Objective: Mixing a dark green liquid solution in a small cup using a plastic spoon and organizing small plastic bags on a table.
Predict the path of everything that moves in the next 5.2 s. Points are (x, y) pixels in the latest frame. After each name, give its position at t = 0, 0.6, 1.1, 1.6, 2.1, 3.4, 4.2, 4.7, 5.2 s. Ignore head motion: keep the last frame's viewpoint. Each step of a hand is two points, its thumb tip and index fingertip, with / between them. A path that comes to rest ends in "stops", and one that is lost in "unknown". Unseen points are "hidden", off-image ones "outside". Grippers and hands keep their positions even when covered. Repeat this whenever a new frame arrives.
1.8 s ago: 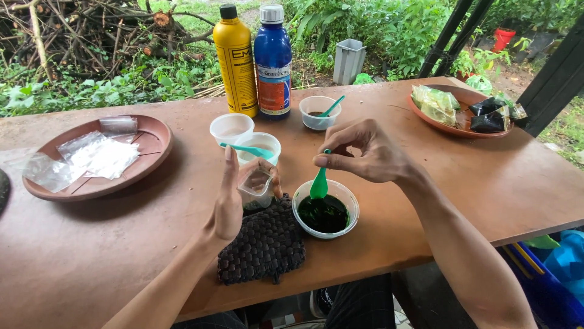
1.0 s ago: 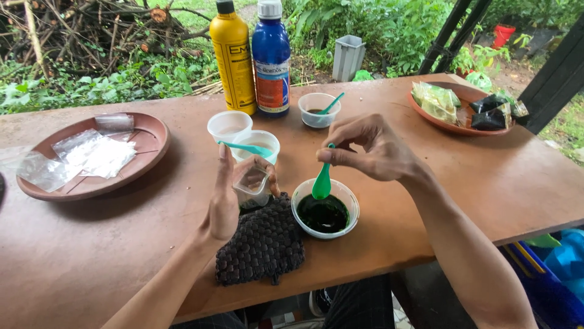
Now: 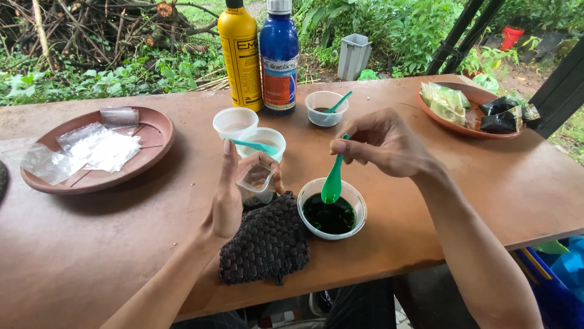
green plastic spoon: (335, 175) (330, 180) (329, 185) (330, 184) (332, 172) (284, 143) (327, 191) (326, 169) (331, 178)
left hand: (224, 149)/(281, 176) (222, 150)/(280, 176) (224, 147)/(279, 175) (225, 148)/(280, 176) (225, 145)/(283, 177) (216, 143)/(289, 176) (210, 145)/(276, 177) (214, 144)/(276, 175) (219, 145)/(277, 176)
right hand: (336, 149)/(333, 152) (328, 148)/(327, 154) (326, 153)/(324, 158) (323, 157)/(324, 165) (329, 136)/(329, 145) (299, 107)/(298, 117) (323, 162)/(321, 167) (329, 138)/(329, 143) (328, 148)/(326, 151)

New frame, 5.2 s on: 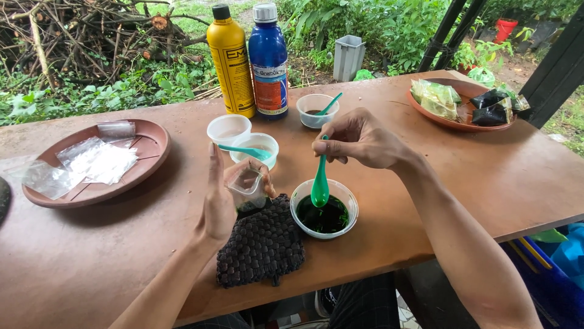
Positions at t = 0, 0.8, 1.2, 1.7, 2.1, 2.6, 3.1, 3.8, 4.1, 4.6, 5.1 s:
green plastic spoon: (321, 177) (318, 166) (317, 169) (318, 178) (317, 183) (316, 185) (320, 177) (311, 143) (283, 141) (264, 153) (319, 168)
right hand: (316, 148)/(315, 151) (319, 132)/(318, 139) (314, 135)/(312, 144) (311, 141)/(310, 153) (311, 147)/(310, 159) (308, 151)/(309, 164) (311, 141)/(313, 154) (318, 111)/(322, 122) (298, 102)/(301, 118) (279, 112)/(277, 125) (316, 125)/(314, 136)

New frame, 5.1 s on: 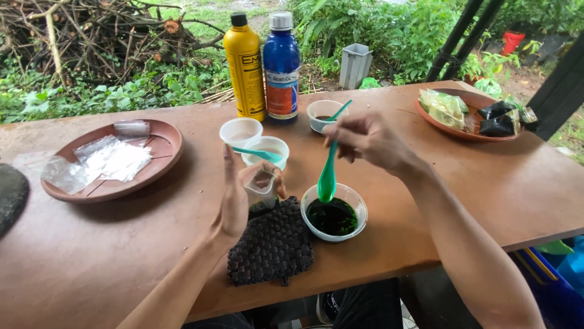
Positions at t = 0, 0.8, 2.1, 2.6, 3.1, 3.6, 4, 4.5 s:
green plastic spoon: (328, 173) (330, 191) (318, 155) (281, 162) (332, 139) (330, 199) (331, 186) (325, 178)
small clear plastic bag with dark liquid: (261, 191) (261, 194) (268, 193) (269, 195) (270, 184) (257, 183) stops
left hand: (220, 152)/(282, 181) (225, 150)/(281, 182) (235, 149)/(292, 182) (232, 146)/(298, 169) (236, 138)/(295, 172) (222, 143)/(277, 172) (215, 144)/(276, 170) (216, 146)/(276, 171)
right hand: (327, 131)/(325, 141) (317, 160)/(322, 173) (324, 120)/(330, 134) (295, 124)/(295, 138) (352, 89)/(344, 110) (316, 167)/(319, 178) (329, 152)/(329, 163) (328, 147)/(329, 157)

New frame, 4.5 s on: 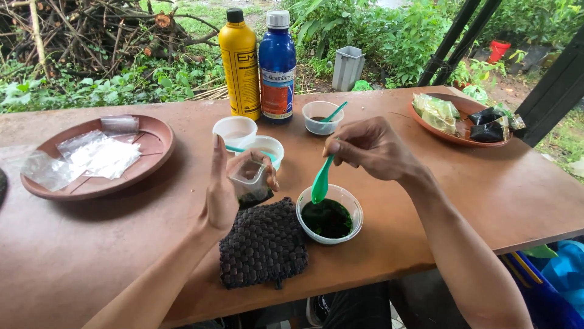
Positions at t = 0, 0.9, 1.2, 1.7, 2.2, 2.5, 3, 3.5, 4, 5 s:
green plastic spoon: (322, 178) (324, 174) (331, 191) (327, 173) (327, 179) (326, 187) (325, 178) (323, 186) (320, 191) (322, 155)
small clear plastic bag with dark liquid: (251, 184) (255, 189) (255, 189) (253, 187) (254, 188) (255, 188) (255, 188) (255, 188) (255, 188) (262, 190)
left hand: (211, 142)/(272, 169) (222, 146)/(278, 177) (221, 148)/(278, 178) (222, 147)/(277, 177) (222, 148)/(277, 178) (223, 148)/(278, 178) (225, 148)/(278, 179) (224, 147)/(278, 178) (224, 147)/(278, 178) (227, 144)/(287, 181)
right hand: (326, 146)/(326, 157) (326, 139)/(325, 150) (322, 158)/(321, 167) (330, 134)/(328, 146) (324, 143)/(322, 154) (320, 155)/(318, 163) (323, 138)/(321, 151) (318, 148)/(316, 160) (311, 157)/(313, 169) (325, 118)/(328, 131)

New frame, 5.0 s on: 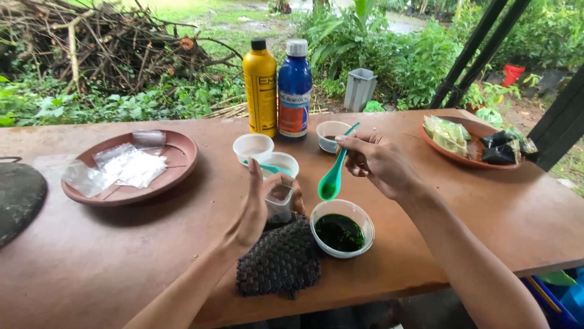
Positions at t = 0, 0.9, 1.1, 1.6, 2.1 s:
green plastic spoon: (335, 173) (321, 162) (349, 178) (342, 209) (336, 203)
right hand: (338, 139)/(340, 151) (344, 127)/(338, 137) (358, 136)/(354, 150) (328, 180)/(330, 187) (329, 173)/(330, 182)

